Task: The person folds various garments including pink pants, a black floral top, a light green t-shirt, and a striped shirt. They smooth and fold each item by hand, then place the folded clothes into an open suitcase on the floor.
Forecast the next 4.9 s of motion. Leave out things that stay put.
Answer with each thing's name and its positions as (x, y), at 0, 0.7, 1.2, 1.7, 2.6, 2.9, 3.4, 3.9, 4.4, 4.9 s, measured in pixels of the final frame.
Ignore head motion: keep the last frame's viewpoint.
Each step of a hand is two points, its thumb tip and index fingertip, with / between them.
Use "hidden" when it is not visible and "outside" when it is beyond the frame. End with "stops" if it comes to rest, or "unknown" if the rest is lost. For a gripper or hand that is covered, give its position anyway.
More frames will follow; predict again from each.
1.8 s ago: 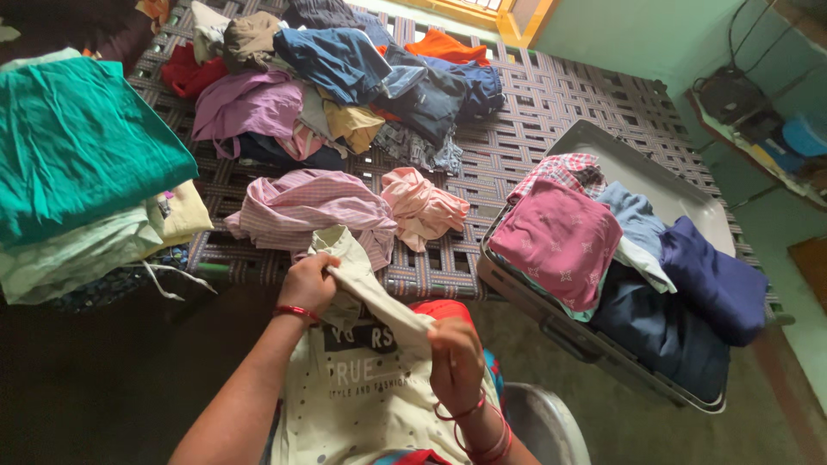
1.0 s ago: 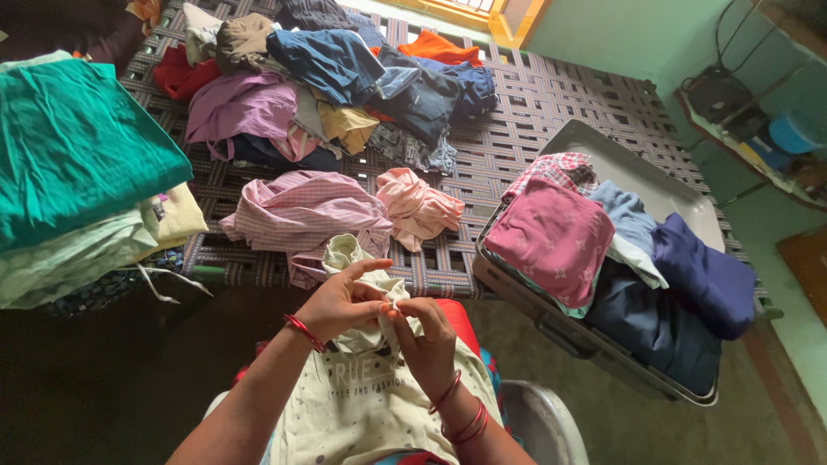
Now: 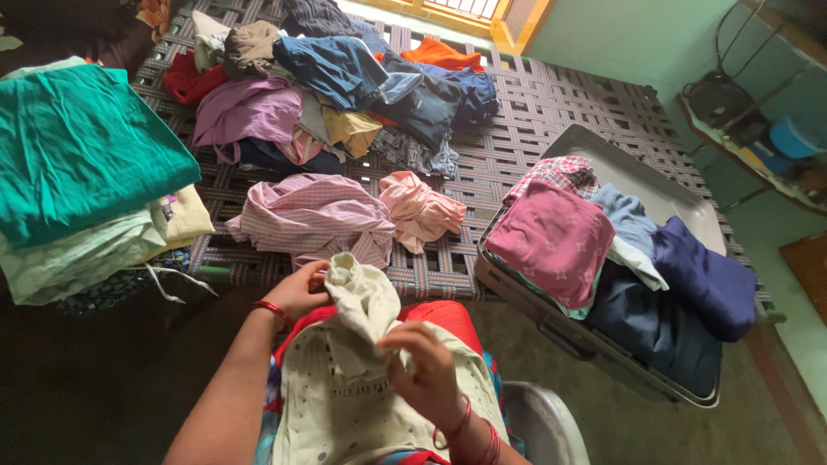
light green printed t-shirt: (362, 368) (416, 340) (408, 406) (425, 403) (427, 402) (417, 387) (433, 383) (471, 310) (520, 183) (433, 174)
left hand: (336, 300)/(334, 266) (330, 296)/(309, 259) (348, 333)/(337, 298) (395, 377)/(387, 326) (383, 377)/(387, 350) (293, 312)/(292, 308) (404, 396)/(359, 318) (361, 218)/(355, 190) (456, 90)/(458, 32) (415, 27)/(402, 8)
right hand: (390, 355)/(382, 342) (554, 288)/(555, 277) (502, 342)/(497, 350) (498, 347)/(492, 355) (495, 328)/(489, 335) (585, 317)/(587, 308) (519, 283)/(517, 273) (689, 185)/(701, 175) outside (631, 85)/(633, 66)

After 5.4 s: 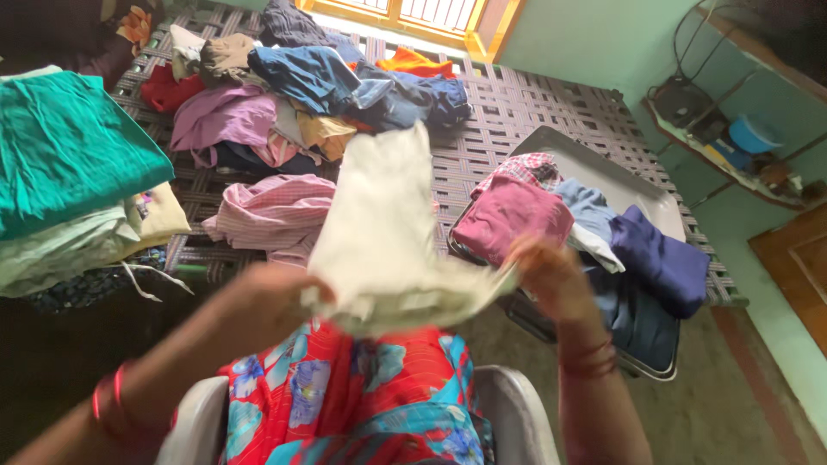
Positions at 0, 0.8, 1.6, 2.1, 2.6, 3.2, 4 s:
light green printed t-shirt: (381, 245) (357, 321) (361, 311) (360, 318) (365, 314) (363, 318) (362, 325)
left hand: (312, 313)/(324, 298) (380, 440)/(356, 424) (370, 419)/(382, 418) (372, 415)/(387, 419) (367, 428)/(380, 430) (373, 428)/(374, 425) (381, 441)/(367, 376)
right hand: (524, 270)/(523, 260) (379, 293)/(369, 284) (417, 222)/(413, 212) (411, 225)/(410, 224) (411, 231)/(416, 233) (402, 289)/(407, 280) (398, 333)/(389, 322)

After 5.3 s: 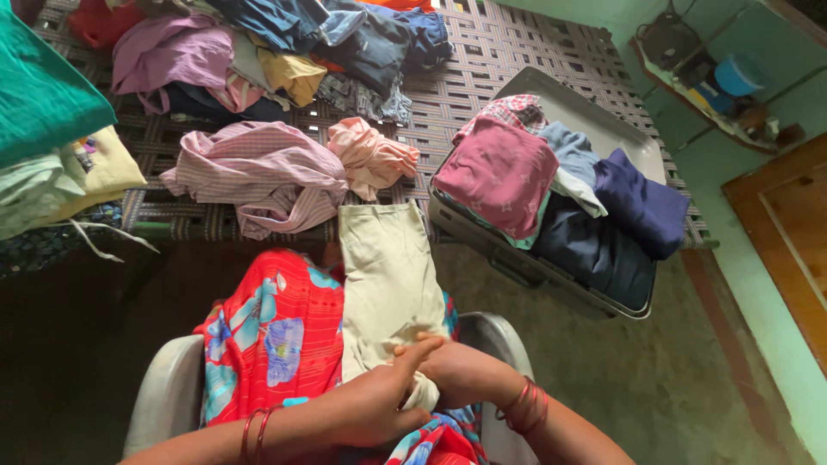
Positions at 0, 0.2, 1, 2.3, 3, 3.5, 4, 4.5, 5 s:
light green printed t-shirt: (390, 297) (387, 298) (392, 265) (389, 284) (383, 288) (384, 277) (390, 257) (384, 295) (390, 299)
left hand: (424, 413)/(438, 337) (437, 365)/(456, 319) (382, 305)/(369, 262) (346, 281)/(374, 295) (350, 289)/(364, 300) (379, 318)/(346, 260) (339, 274)/(330, 258) (356, 272)/(336, 264) (382, 302)/(375, 261)
right hand: (422, 407)/(399, 388) (436, 381)/(412, 373) (430, 276)/(420, 267) (422, 245)/(428, 215) (428, 256)/(421, 238) (391, 316)/(382, 260) (430, 271)/(418, 240) (412, 329)/(404, 285) (414, 274)/(432, 260)

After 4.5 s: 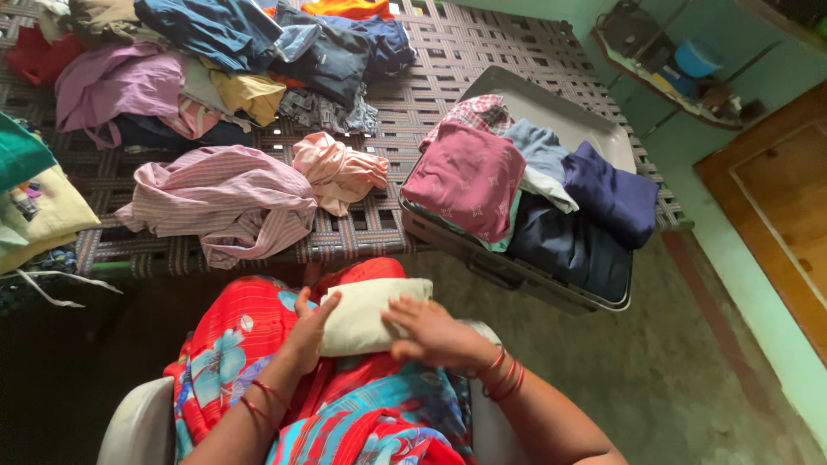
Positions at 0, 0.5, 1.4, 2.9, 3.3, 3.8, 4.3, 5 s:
light green printed t-shirt: (368, 316) (377, 318) (473, 259) (541, 214) stops
left hand: (336, 296)/(316, 288) (363, 327)/(353, 284) (468, 217)/(497, 191) (497, 203)/(496, 164) (382, 247)/(363, 214) (329, 252)/(309, 223) (320, 254)/(299, 228) (297, 248)/(283, 229)
right hand: (395, 355)/(385, 308) (397, 292)/(416, 275) (492, 268)/(475, 243) (505, 192)/(524, 170) (485, 164)/(503, 139) (443, 170)/(463, 147) (442, 161)/(464, 140) (339, 224)/(337, 207)

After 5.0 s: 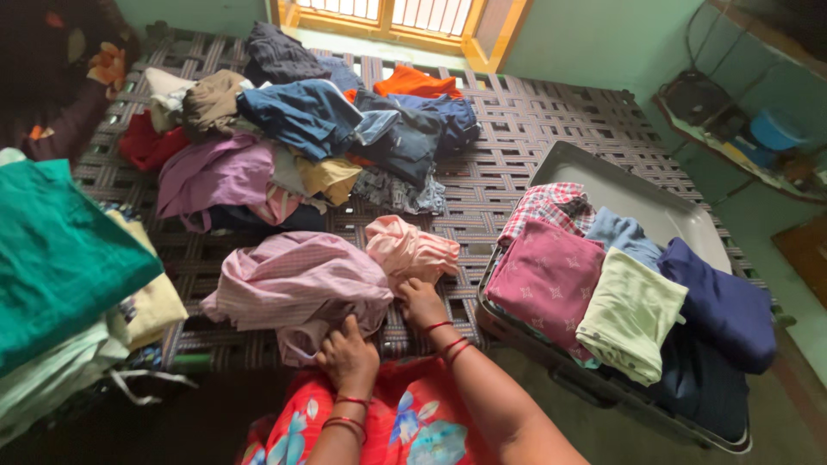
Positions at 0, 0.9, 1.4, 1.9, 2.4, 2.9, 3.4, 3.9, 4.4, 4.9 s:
pink striped shirt: (300, 289) (345, 357) (353, 353) (354, 363) (354, 363) (359, 373) (350, 373) (344, 401) (476, 339) (441, 250)
left hand: (363, 340)/(350, 319) (400, 416)/(411, 403) (393, 408)/(386, 396) (398, 433)/(389, 407) (377, 405)/(378, 388) outside/(412, 402) (398, 432)/(435, 447) (392, 428)/(420, 396) (488, 249)/(516, 222) unknown
right hand: (402, 308)/(400, 289) (465, 421)/(438, 415) (470, 371)/(470, 351) (466, 446)/(454, 417) (477, 431)/(470, 422) outside/(413, 439) (435, 413)/(432, 407) (461, 410)/(454, 387) (471, 423)/(466, 398) (595, 422)/(594, 408)

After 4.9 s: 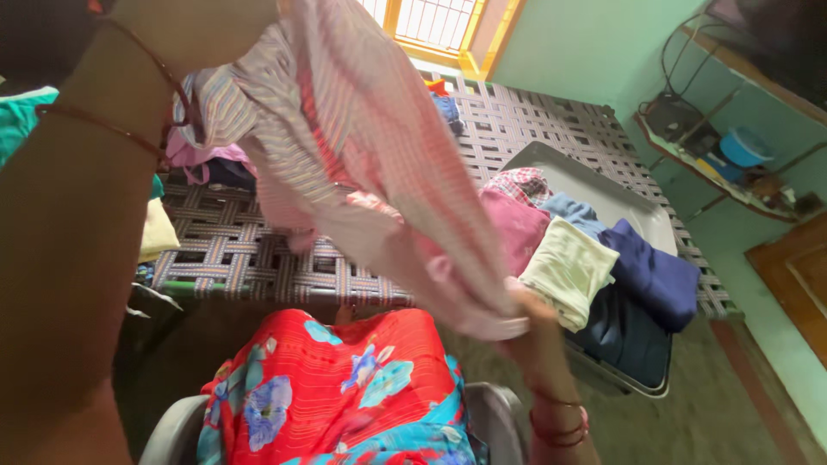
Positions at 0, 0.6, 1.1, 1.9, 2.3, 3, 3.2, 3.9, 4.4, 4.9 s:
pink striped shirt: (375, 168) (330, 243) (317, 288) (323, 291) (333, 296) (317, 299) (315, 300) (294, 307) (274, 287) (261, 290)
right hand: (492, 319)/(493, 309) (428, 327)/(427, 312) (396, 333)/(407, 288) (424, 322)/(411, 295) (419, 281)/(416, 264) (378, 267)/(378, 252) (368, 269)/(367, 256) (347, 289)/(334, 268) (369, 328)/(379, 292) (341, 357)/(345, 318)

